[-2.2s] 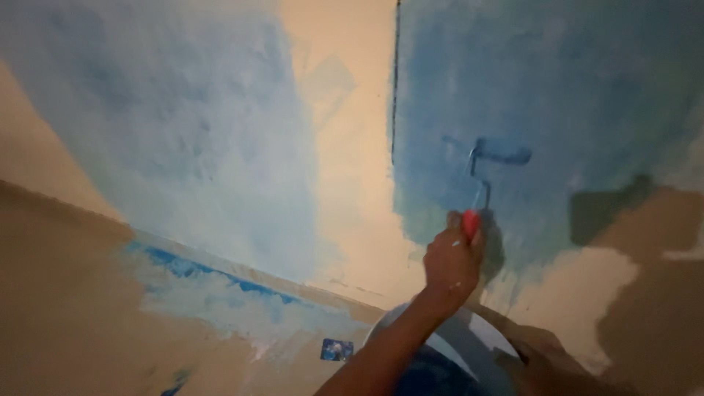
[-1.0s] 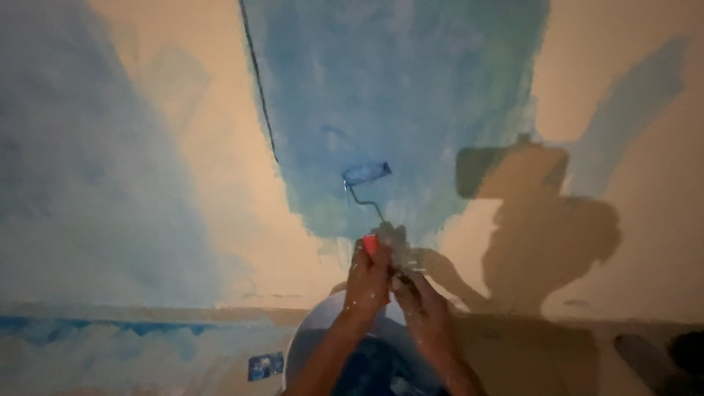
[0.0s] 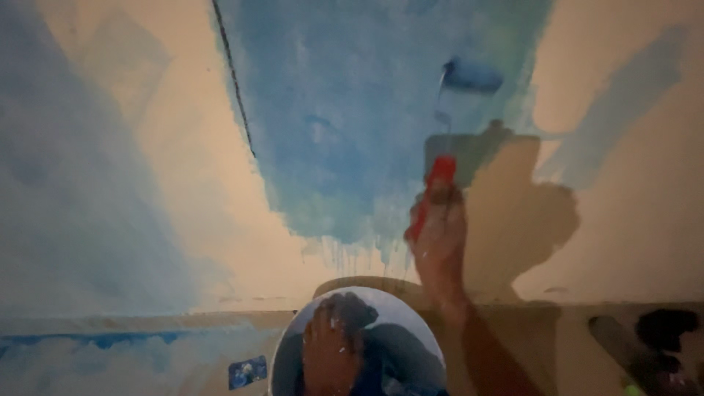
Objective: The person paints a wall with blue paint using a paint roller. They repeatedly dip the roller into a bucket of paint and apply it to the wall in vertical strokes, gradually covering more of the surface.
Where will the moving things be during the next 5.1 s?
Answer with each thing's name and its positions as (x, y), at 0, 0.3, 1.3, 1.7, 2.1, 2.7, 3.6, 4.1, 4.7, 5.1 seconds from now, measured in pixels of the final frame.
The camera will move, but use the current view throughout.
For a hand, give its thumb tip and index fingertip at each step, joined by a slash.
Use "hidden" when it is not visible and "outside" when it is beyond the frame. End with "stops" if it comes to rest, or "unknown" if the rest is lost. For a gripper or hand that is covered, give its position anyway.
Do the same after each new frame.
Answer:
small paint roller with red handle: (447, 141) (406, 206) (398, 158) (407, 91) (392, 173) (456, 67) (440, 136) (440, 147) (417, 135) (396, 98)
left hand: (362, 330)/(338, 296) (331, 333)/(312, 292) (332, 326)/(315, 285) (368, 327)/(373, 291) (411, 313)/(385, 274) (391, 324)/(382, 281) (376, 312)/(387, 279) (376, 306)/(388, 276) (380, 329)/(388, 279) (378, 328)/(388, 282)
right hand: (437, 192)/(426, 194) (392, 238)/(391, 230) (385, 192)/(379, 219) (394, 135)/(385, 150) (382, 198)/(379, 192) (444, 114)/(432, 124) (436, 148)/(419, 177) (431, 169)/(419, 184) (405, 147)/(405, 163) (388, 132)/(383, 143)

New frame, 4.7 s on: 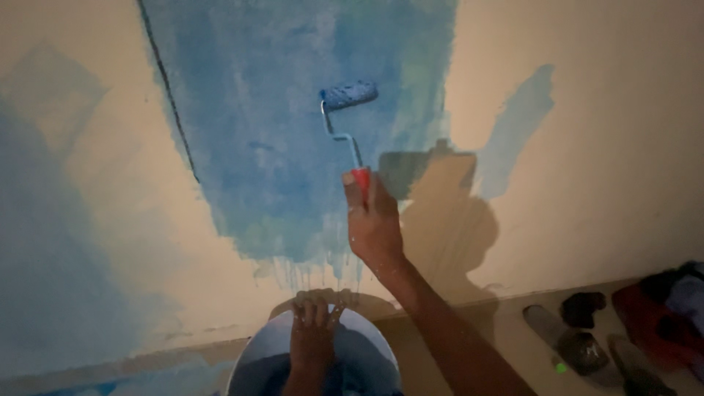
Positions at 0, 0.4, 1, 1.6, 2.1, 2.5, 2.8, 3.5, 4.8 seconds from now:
small paint roller with red handle: (355, 154) (334, 122) (342, 120) (325, 134) (316, 125) (359, 262) (359, 385) hidden (346, 371)
left hand: (337, 342)/(343, 292) (335, 341)/(342, 295) (338, 337)/(348, 296) (335, 346)/(346, 297) (334, 343)/(348, 298) (317, 334)/(325, 300) (299, 340)/(309, 299) (295, 347)/(305, 304) (295, 348)/(306, 302)
right hand: (344, 165)/(347, 179) (329, 152)/(325, 163) (330, 147)/(320, 169) (303, 166)/(313, 181) (298, 171)/(310, 184) (380, 292)/(389, 289) (386, 392)/(386, 379) outside (383, 379)/(377, 365)

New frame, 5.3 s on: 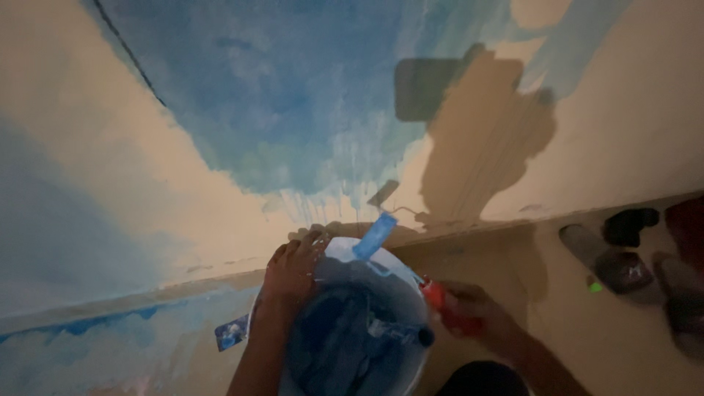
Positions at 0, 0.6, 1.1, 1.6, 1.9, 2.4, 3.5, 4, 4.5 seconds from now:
small paint roller with red handle: (409, 277) (366, 39) (372, 1) (367, 12) (372, 115) (396, 10) (324, 125) (336, 194) (347, 227)
left hand: (321, 283)/(324, 238) (316, 275)/(327, 228) (323, 140)/(346, 139) (364, 71)/(381, 98) (371, 153)/(384, 154) (390, 84)/(399, 94) (325, 179)/(342, 183) (338, 228)/(350, 234) (350, 256)/(361, 261)
right hand: (448, 298)/(430, 292) (385, 104)/(367, 95) (391, 71)/(353, 90) (388, 63)/(349, 89) (386, 154)/(356, 153) (410, 90)/(375, 104) (339, 167)/(313, 182) (346, 224)/(334, 218) (361, 257)/(345, 249)

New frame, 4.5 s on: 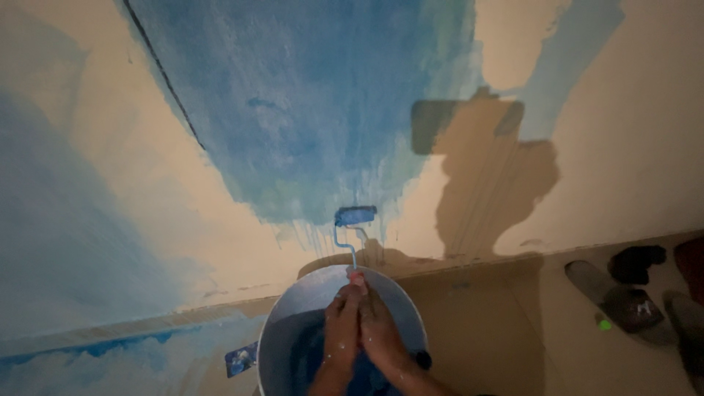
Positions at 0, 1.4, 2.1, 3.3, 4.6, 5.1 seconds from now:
small paint roller with red handle: (353, 257) (286, 108) (247, 106) (211, 77) (152, 91) (209, 199)
left hand: (355, 285)/(366, 291) (286, 148)/(306, 164) (254, 148)/(270, 152) (219, 116)/(247, 131) (163, 132)/(201, 164) (208, 217)/(234, 232)
right hand: (365, 285)/(350, 278) (293, 146)/(279, 166) (263, 149)/(249, 171) (220, 112)/(223, 131) (178, 143)/(187, 174) (212, 224)/(223, 242)

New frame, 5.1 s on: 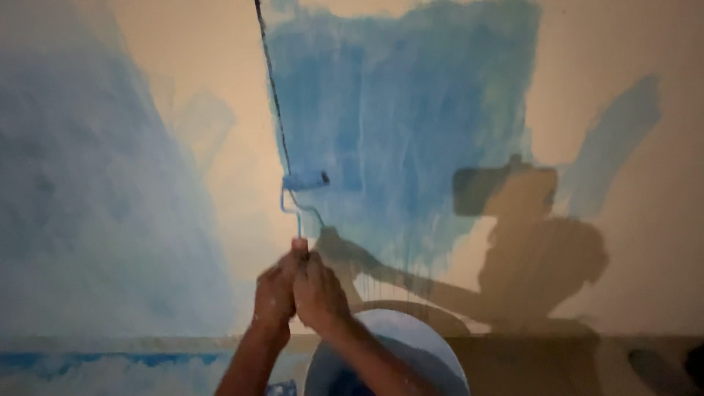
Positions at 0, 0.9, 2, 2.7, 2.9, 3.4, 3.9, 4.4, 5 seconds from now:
small paint roller with red handle: (299, 225) (314, 144) (345, 251) (354, 213) (367, 190) (374, 226) (396, 262) (390, 159) (403, 217)
left hand: (300, 239)/(313, 257) (317, 184)/(328, 197) (339, 270)/(355, 278) (353, 237)/(364, 251) (367, 219)/(377, 235) (377, 245)/(388, 254) (399, 279)/(409, 282) (394, 194)/(403, 202) (404, 237)/(412, 238)
right hand: (300, 246)/(301, 265) (321, 185)/(311, 193) (351, 266)/(333, 289) (366, 249)/(346, 266) (376, 226)/(361, 245) (391, 258)/(376, 261) (404, 290)/(390, 293) (404, 202)/(385, 212) (413, 243)/(395, 253)

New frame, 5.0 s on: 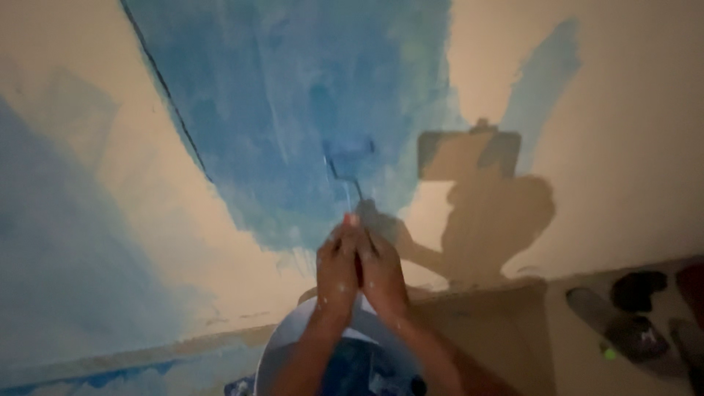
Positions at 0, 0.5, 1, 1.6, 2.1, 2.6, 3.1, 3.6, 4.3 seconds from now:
small paint roller with red handle: (348, 200) (319, 198) (286, 180) (354, 190) (342, 99) (312, 148) (287, 137) (228, 83) (205, 121)
left hand: (350, 222)/(360, 220) (323, 225)/(338, 228) (285, 203)/(303, 206) (353, 221)/(366, 218) (347, 126)/(370, 150) (310, 162)/(334, 189) (304, 161)/(303, 166) (264, 145)/(244, 117) (218, 143)/(230, 142)
right hand: (360, 228)/(344, 239) (340, 233)/(327, 240) (298, 211)/(289, 227) (364, 223)/(355, 224) (353, 131)/(348, 139) (318, 185)/(318, 185) (283, 185)/(290, 175) (228, 148)/(243, 133) (205, 158)/(215, 156)

